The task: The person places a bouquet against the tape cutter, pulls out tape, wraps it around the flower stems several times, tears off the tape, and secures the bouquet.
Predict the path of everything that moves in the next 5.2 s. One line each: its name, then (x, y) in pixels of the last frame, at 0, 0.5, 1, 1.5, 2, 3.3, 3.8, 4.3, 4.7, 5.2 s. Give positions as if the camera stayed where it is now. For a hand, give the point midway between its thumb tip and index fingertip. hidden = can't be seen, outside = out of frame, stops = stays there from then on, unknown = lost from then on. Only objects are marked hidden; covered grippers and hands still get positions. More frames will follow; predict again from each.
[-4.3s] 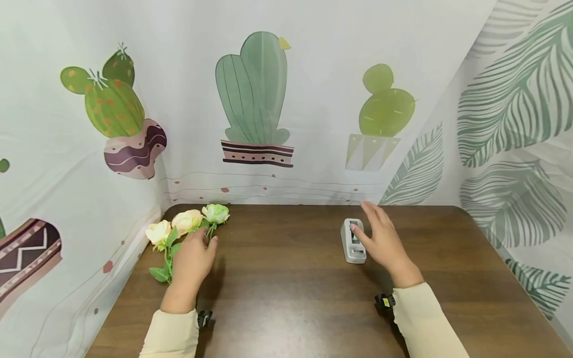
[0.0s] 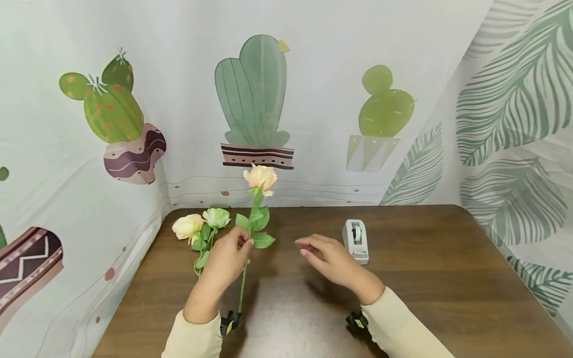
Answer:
peach rose with leafy stem: (252, 231) (267, 232) (276, 234) (283, 236) (292, 238) (300, 240) stops
left hand: (245, 241) (260, 243) (268, 247) (274, 250) (282, 254) (287, 257) (279, 252) (264, 243) (256, 238) (237, 242)
right hand: (293, 247) (285, 244) (284, 245) (282, 243) (288, 240) (294, 236) stops

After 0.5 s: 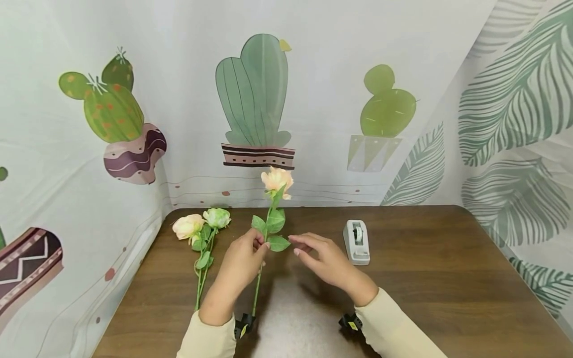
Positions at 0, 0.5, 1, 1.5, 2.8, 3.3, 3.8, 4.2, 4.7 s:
peach rose with leafy stem: (268, 233) (276, 234) (284, 237) (293, 238) (301, 241) stops
left hand: (261, 244) (269, 248) (275, 250) (283, 254) (288, 257) (280, 252) (265, 243) (257, 238) (237, 243)
right hand: (286, 244) (285, 245) (283, 243) (289, 240) (295, 237) stops

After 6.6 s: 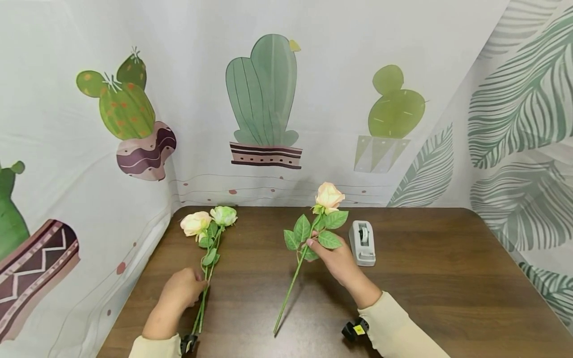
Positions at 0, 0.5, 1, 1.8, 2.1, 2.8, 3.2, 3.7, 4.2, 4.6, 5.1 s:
cream-pink rose with leafy stem: (207, 257) (206, 257) (203, 254) (208, 246) (217, 241) (243, 234) (259, 234) (280, 234) (294, 238) stops
left hand: (199, 285) (196, 286) (194, 281) (202, 272) (210, 269) (231, 263) (246, 263) (265, 263) (277, 266) (280, 267) (283, 268)

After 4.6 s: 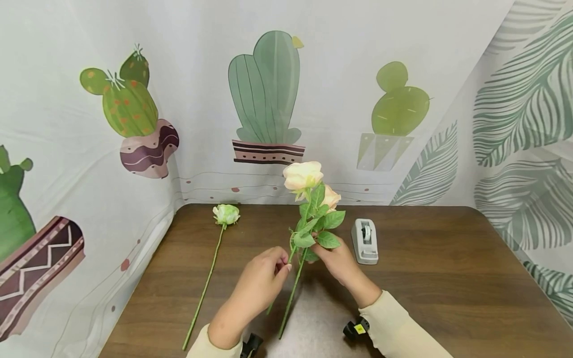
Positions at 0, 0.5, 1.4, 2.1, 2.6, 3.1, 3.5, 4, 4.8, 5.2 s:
cream-pink rose with leafy stem: (298, 236) (301, 238) (302, 243) (303, 245) (306, 244) stops
left hand: (282, 265) (285, 266) (288, 270) (292, 272) (286, 266) (263, 254) (242, 248) (225, 247) (208, 258) (203, 263)

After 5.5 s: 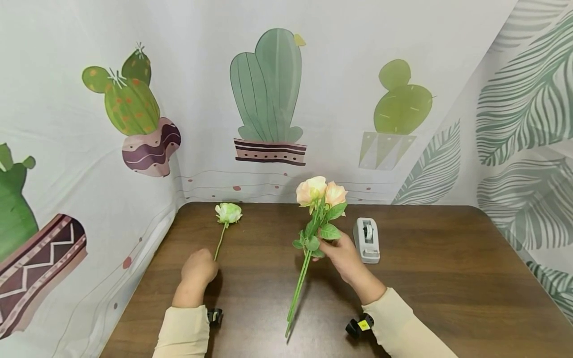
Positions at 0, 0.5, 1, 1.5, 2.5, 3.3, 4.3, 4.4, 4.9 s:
peach rose with leafy stem: (313, 239) (313, 239) (313, 239) (312, 239) (308, 245) (305, 248) (309, 246) (309, 247) (313, 242)
pale green rose: (217, 255) (222, 249) (237, 241) (254, 237) (289, 240) (297, 247) (303, 246) (304, 246) (308, 243)
left hand: (206, 266) (210, 262) (227, 251) (244, 250) (279, 257) (289, 260) (291, 264) stops
right hand: (306, 234) (306, 234) (306, 235) (306, 236) (299, 242) (296, 246) (296, 245) (297, 245) (301, 240)

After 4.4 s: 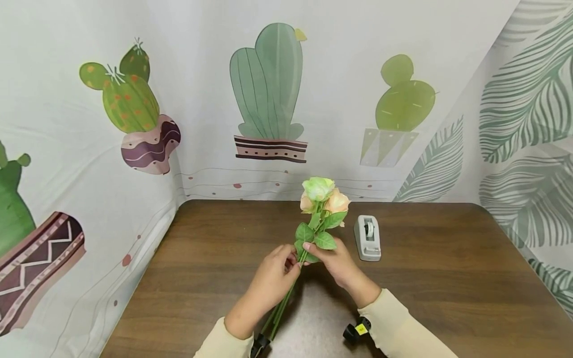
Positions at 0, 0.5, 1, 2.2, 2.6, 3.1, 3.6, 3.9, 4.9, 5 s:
peach rose with leafy stem: (310, 245) (313, 240) (326, 232) (325, 227) (323, 222) (343, 235) (361, 251) (368, 259) (402, 267) (403, 268)
cream-pink rose with leafy stem: (304, 248) (308, 242) (321, 231) (321, 224) (320, 218) (340, 230) (355, 245) (362, 250) (396, 261) (397, 261)
pale green rose: (304, 247) (309, 243) (320, 235) (317, 225) (317, 220) (337, 229) (356, 246) (366, 252) (394, 258) (395, 258)
left hand: (292, 262) (294, 263) (290, 269) (290, 260) (289, 254) (301, 254) (315, 260) (322, 262) (345, 268) (346, 268)
right hand: (298, 243) (301, 239) (311, 228) (313, 226) (310, 247) (296, 254) (309, 255) (322, 257) (356, 262) (358, 262)

